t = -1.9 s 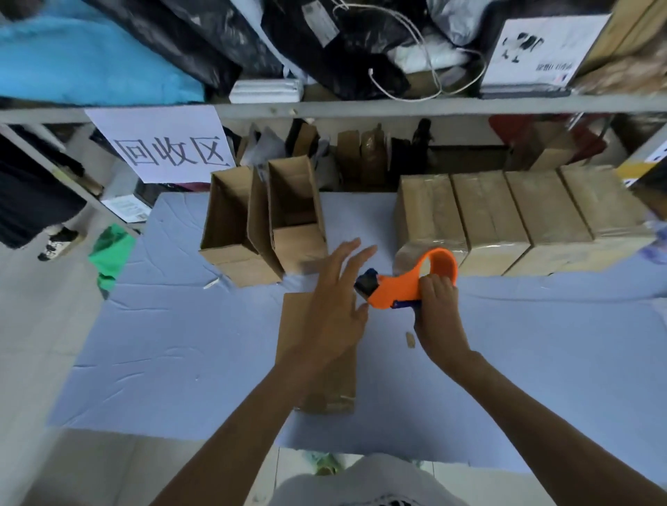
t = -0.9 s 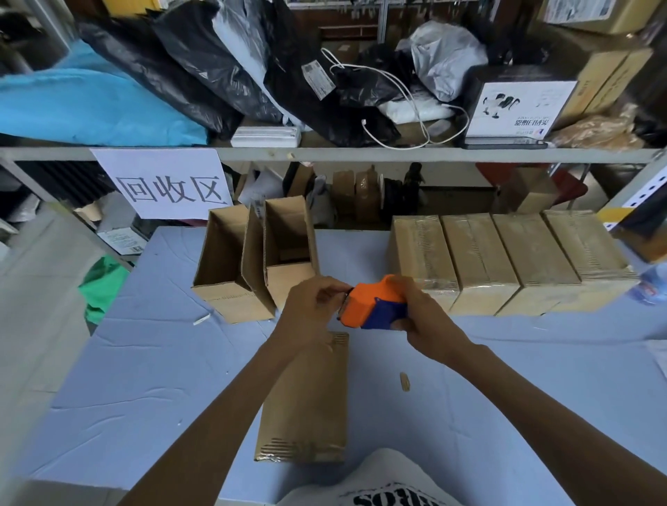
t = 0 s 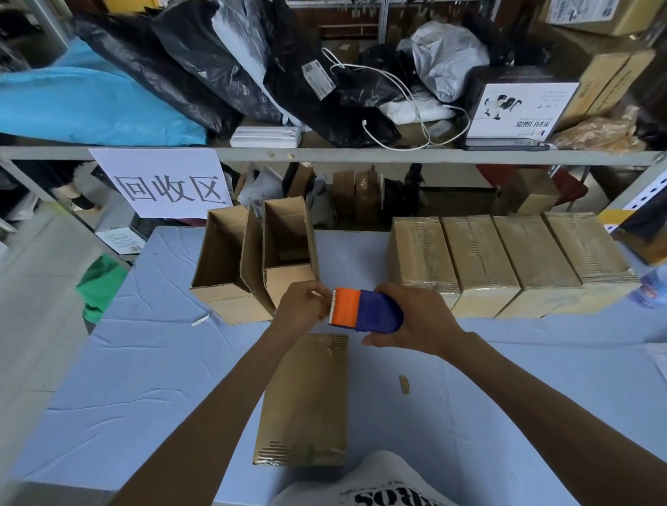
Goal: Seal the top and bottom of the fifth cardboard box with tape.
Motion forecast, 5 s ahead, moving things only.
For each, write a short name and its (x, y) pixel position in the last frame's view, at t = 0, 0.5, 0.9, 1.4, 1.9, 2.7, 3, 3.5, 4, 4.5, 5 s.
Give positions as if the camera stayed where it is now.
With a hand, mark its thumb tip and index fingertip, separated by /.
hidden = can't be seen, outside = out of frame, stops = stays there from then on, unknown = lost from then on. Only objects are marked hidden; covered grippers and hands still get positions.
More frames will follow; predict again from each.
orange and blue tape dispenser: (370, 311) (403, 322) (419, 326) (415, 322) (414, 324) (415, 329) (418, 330) (413, 330) (367, 332) (361, 336) (394, 353)
taped brown cardboard box: (304, 400) (304, 400) (304, 400) (304, 400) (304, 400) (306, 397) (309, 397) (341, 397) (311, 395) (292, 396) (294, 394)
left hand: (324, 297)/(331, 297) (304, 320)/(314, 323) (329, 326)/(326, 326) (331, 329)/(323, 325) (334, 331)/(328, 326) (334, 326)/(303, 302) (355, 350)/(298, 320) (359, 352)/(324, 336) (318, 340)/(294, 314) (333, 353)/(294, 316) (340, 359)/(296, 315)
right hand: (363, 341)/(371, 296) (394, 348)/(400, 311) (415, 352)/(418, 314) (411, 348)/(413, 311) (411, 348)/(414, 314) (409, 353)/(412, 316) (408, 356)/(410, 317) (395, 345)/(397, 306) (345, 342)/(360, 315) (338, 340)/(353, 315) (370, 357)/(384, 332)

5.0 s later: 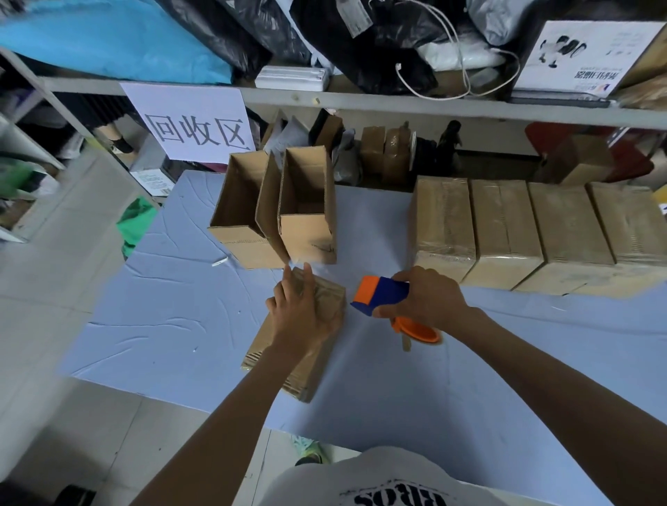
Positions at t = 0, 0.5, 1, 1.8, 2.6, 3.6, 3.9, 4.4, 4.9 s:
orange and blue tape dispenser: (392, 303) (388, 295) (416, 317) (417, 326) stops
taped brown cardboard box: (296, 334) (297, 334) (297, 334) (302, 338) (320, 307) (309, 307) (311, 308) (315, 307) (317, 307)
left hand: (344, 309)/(305, 262) (337, 316)/(312, 266) (345, 310)/(310, 270) (300, 280)/(295, 286) (288, 267)/(281, 254) (287, 263)/(282, 268) (286, 260)/(281, 271) (292, 256)/(274, 239) (284, 254)/(286, 253)
right hand: (372, 309)/(390, 288) (369, 312)/(384, 293) (407, 330)/(409, 323) (344, 300)/(346, 318) (347, 271)/(347, 256) (333, 274)/(344, 270) (340, 265)/(347, 275) (344, 262)/(359, 246) (331, 261)/(335, 254)

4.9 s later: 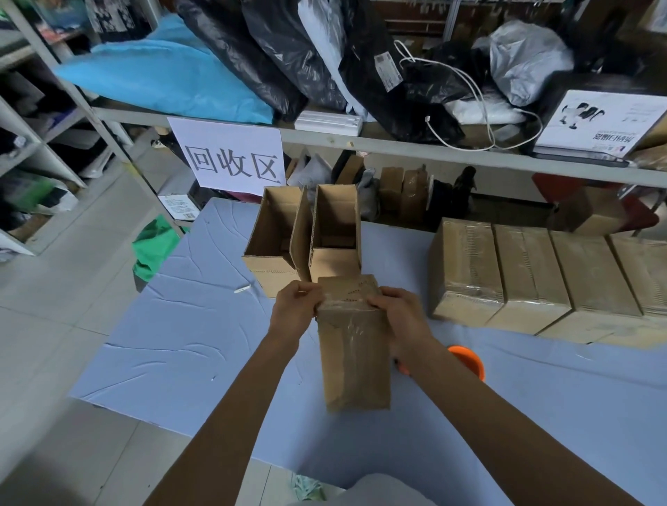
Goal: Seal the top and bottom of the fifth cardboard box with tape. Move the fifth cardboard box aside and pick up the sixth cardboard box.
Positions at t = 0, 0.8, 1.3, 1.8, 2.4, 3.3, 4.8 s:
taped brown cardboard box: (352, 342) (355, 341) (353, 341) (394, 307) (419, 242) (418, 254) (409, 265)
brown cardboard box with flaps: (336, 232) (336, 232) (336, 232) (336, 232) (336, 232) (338, 231) (312, 346)
left hand: (320, 287)/(321, 286) (330, 289)/(322, 285) (341, 299)/(328, 279) (396, 301)/(375, 264) (412, 243)/(394, 224) (375, 221)/(356, 204) (251, 332)/(257, 302)
right hand: (368, 296)/(370, 289) (365, 293)/(366, 290) (375, 300)/(374, 292) (407, 316)/(433, 291) (430, 234)/(443, 223) (428, 256)/(443, 238) (366, 361)/(379, 340)

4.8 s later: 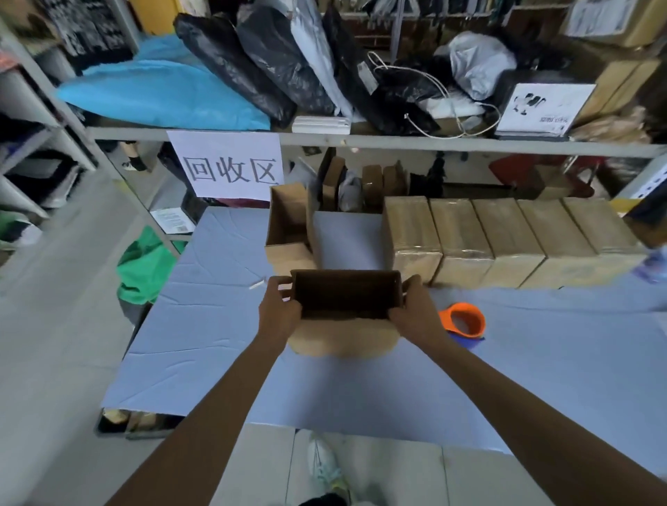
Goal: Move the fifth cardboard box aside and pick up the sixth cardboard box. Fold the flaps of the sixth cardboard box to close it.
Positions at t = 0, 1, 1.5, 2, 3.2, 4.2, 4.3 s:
orange and blue tape dispenser: (459, 324) (459, 324) (459, 324) (459, 324) (459, 324) (445, 318) (441, 312)
brown cardboard box with flaps: (345, 311) (356, 329) stops
left hand: (291, 306)/(290, 280) (316, 329)/(312, 296) (330, 325)/(314, 308) (326, 331)/(319, 312) (325, 313)/(307, 297) (329, 316)/(311, 303) (333, 315)/(313, 303)
right hand: (395, 314)/(404, 295) (403, 325)/(403, 304) (389, 345)/(392, 315) (388, 331)/(391, 320) (394, 322)/(396, 319) (457, 330)/(450, 327) (452, 322)/(454, 312)

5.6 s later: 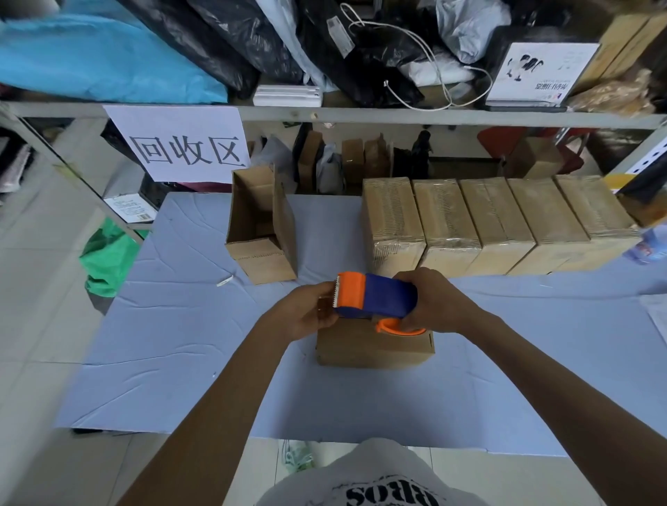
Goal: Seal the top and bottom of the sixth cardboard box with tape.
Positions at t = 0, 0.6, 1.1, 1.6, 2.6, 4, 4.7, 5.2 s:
orange and blue tape dispenser: (379, 300) (378, 294) (378, 295) (372, 305) (391, 310) (386, 311) (349, 308) (416, 311)
brown cardboard box with flaps: (374, 339) (374, 339) (374, 339) (374, 339) (374, 339) (372, 332) (338, 328) (344, 323)
left hand: (340, 283)/(346, 290) (337, 279)/(344, 285) (341, 289)/(351, 286) (330, 307)/(334, 298) (313, 321)/(314, 315) (322, 306)/(321, 315) (297, 301)/(291, 312) (299, 303)/(293, 313)
right hand: (388, 327)/(384, 292) (389, 322)/(383, 286) (370, 322)/(383, 288) (369, 329)/(381, 297) (385, 326)/(394, 294) (376, 327)/(388, 284) (332, 319)/(341, 285) (409, 332)/(409, 290)

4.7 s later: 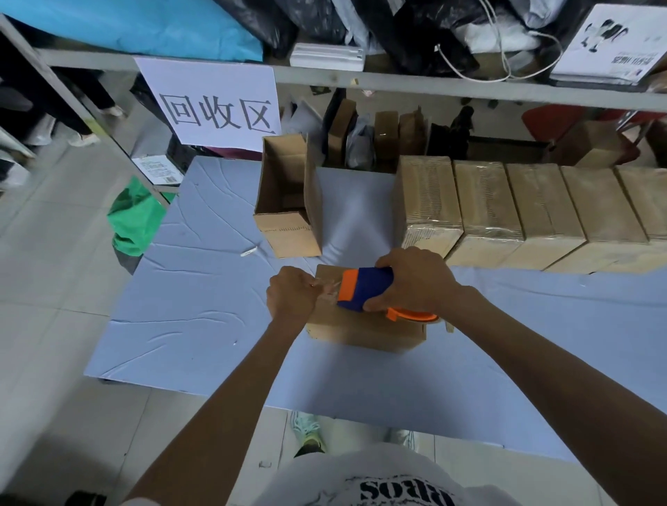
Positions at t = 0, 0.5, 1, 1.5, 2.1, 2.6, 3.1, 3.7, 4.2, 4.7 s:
orange and blue tape dispenser: (378, 292) (450, 302) (419, 297) (421, 297) (482, 309) (464, 311) (434, 307) (442, 312) (468, 302) (464, 316)
brown cardboard box with flaps: (366, 312) (374, 308) (350, 306) (350, 304) (359, 305) (358, 305) (353, 304) (352, 309) stops
left hand: (323, 279)/(317, 291) (325, 282)/(319, 292) (298, 274)/(283, 272) (365, 295)/(370, 289) (375, 294)/(373, 293) (396, 304)/(377, 291) (395, 302)/(377, 290) (400, 302)/(386, 267) stops
right hand: (361, 302)/(372, 268) (441, 324)/(443, 280) (410, 314)/(413, 279) (412, 315)/(414, 277) (477, 333)/(472, 294) (455, 327)/(455, 293) (425, 322)/(436, 288) (432, 326)/(447, 293) (450, 310)/(463, 287) (467, 351)/(463, 307)

